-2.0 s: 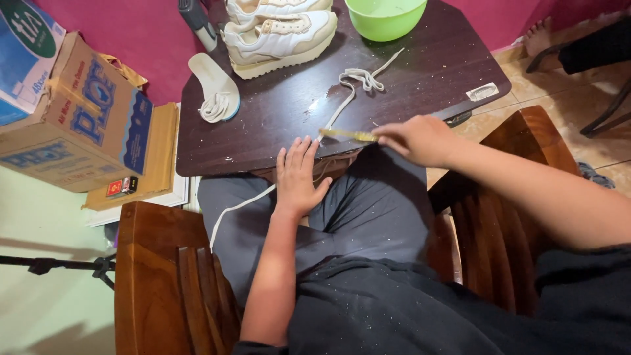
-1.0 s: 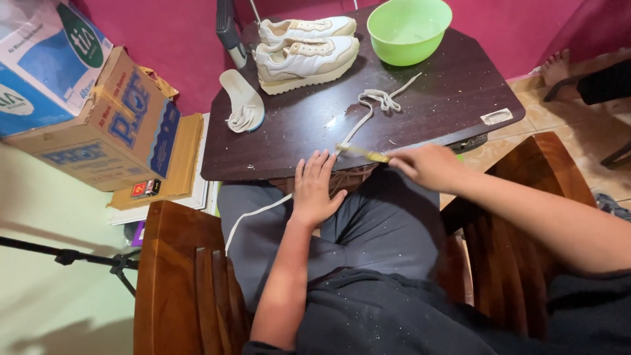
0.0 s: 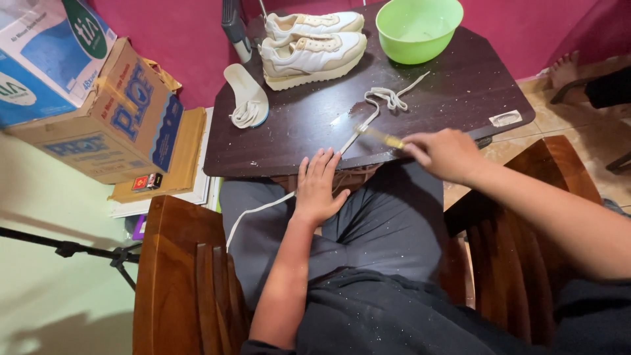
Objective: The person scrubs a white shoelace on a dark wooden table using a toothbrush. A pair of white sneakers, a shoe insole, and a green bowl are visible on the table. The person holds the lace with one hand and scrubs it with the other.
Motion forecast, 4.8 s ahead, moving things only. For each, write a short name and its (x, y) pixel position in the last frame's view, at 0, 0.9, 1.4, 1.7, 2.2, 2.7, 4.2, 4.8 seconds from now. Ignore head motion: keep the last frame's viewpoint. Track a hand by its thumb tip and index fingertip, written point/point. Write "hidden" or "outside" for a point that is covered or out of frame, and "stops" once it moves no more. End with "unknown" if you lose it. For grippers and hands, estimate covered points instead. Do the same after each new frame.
yellow toothbrush: (388, 140) (396, 127) (392, 134) (391, 133) (378, 153) (379, 149) (400, 127) (392, 139)
right hand: (408, 149)/(404, 146) (417, 138)/(413, 133) (409, 143)/(407, 141) (410, 140)/(407, 138) (407, 158)/(403, 160) (400, 153)/(397, 154) (419, 138)/(426, 140) (410, 145)/(411, 151)

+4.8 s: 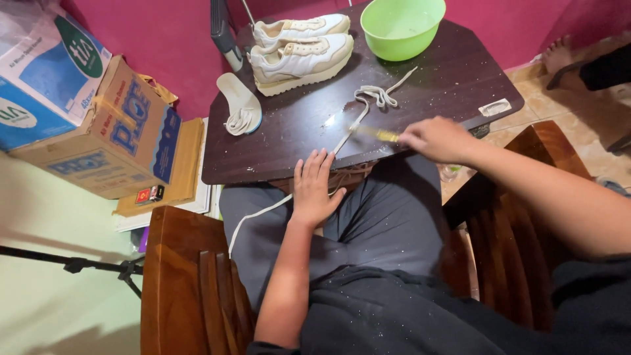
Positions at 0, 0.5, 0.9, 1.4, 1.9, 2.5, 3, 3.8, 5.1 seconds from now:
yellow toothbrush: (383, 135) (376, 142) (384, 129) (384, 131) (377, 137) (374, 113) (312, 115) (346, 114) (403, 111)
right hand: (401, 139)/(403, 146) (394, 144)/(397, 152) (404, 137)/(411, 143) (402, 138)/(408, 146) (395, 141)/(394, 149) (392, 129)/(407, 140) (342, 153)/(342, 138) (370, 122)/(387, 127) (425, 123)/(423, 113)

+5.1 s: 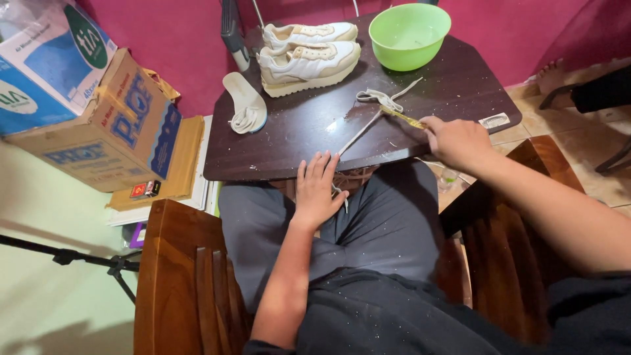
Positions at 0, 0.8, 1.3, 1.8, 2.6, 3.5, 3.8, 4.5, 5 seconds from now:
yellow toothbrush: (406, 118) (408, 122) (371, 154) (383, 149) (399, 124) (396, 135) (387, 137) (321, 143) (334, 140)
long white shoelace: (375, 117) (376, 120) (376, 118) (379, 118) (376, 121) (374, 124) (382, 115) (386, 113) (370, 105)
right hand: (427, 131)/(425, 122) (426, 134)/(422, 129) (401, 165)/(382, 154) (409, 161)/(387, 149) (423, 147)/(408, 131) (422, 151)/(405, 136) (414, 155)/(398, 146) (343, 152)/(350, 147) (363, 129)/(360, 132)

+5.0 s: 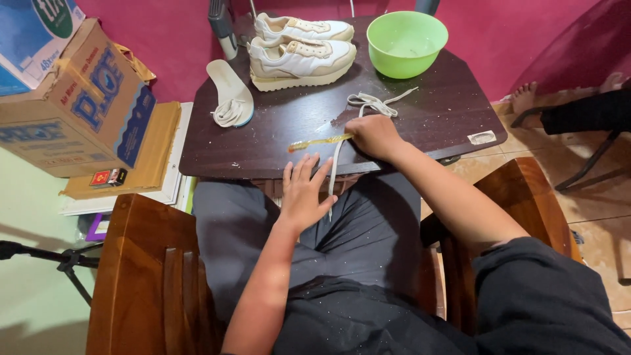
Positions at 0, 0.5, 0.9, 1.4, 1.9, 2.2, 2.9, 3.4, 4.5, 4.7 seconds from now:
yellow toothbrush: (323, 141) (329, 118) (350, 117) (383, 142) (369, 157) (375, 160) (377, 158) (376, 160) (371, 163) (380, 150)
right hand: (354, 133)/(351, 135) (358, 123)/(355, 124) (364, 137)/(379, 132) (410, 153)/(395, 144) (398, 165)/(382, 158) (411, 166)/(391, 156) (412, 170)/(390, 159) (410, 171)/(390, 160) (400, 170)/(388, 164) (411, 165)/(395, 153)

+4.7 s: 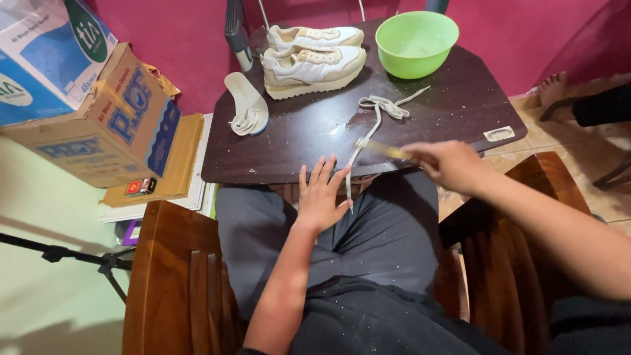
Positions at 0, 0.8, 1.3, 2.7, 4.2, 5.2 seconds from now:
yellow toothbrush: (390, 151) (385, 158) (412, 129) (395, 154) (339, 155) (372, 158)
long white shoelace: (379, 118) (376, 121) (378, 120) (386, 123) (396, 119) (382, 113)
right hand: (422, 165)/(406, 153) (416, 169)/(399, 162) (435, 145)/(424, 134) (423, 164)/(406, 155) (363, 149)/(358, 149) (397, 168)/(387, 159)

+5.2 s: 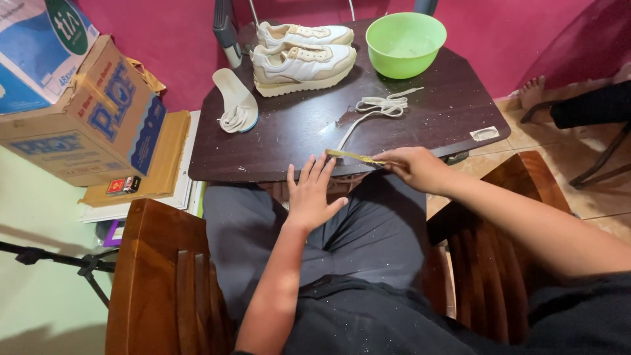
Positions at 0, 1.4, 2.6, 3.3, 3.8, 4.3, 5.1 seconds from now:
yellow toothbrush: (361, 158) (391, 128) (376, 157) (392, 135) (369, 156) (386, 136) (394, 133)
long white shoelace: (371, 113) (365, 120) (367, 119) (361, 123) (365, 120) (369, 119) (365, 125)
right hand: (386, 168)/(376, 159) (411, 143)/(403, 135) (406, 171)/(386, 164) (411, 150)/(400, 138) (397, 165)/(381, 156) (405, 152)/(396, 141) (412, 146)/(408, 136)

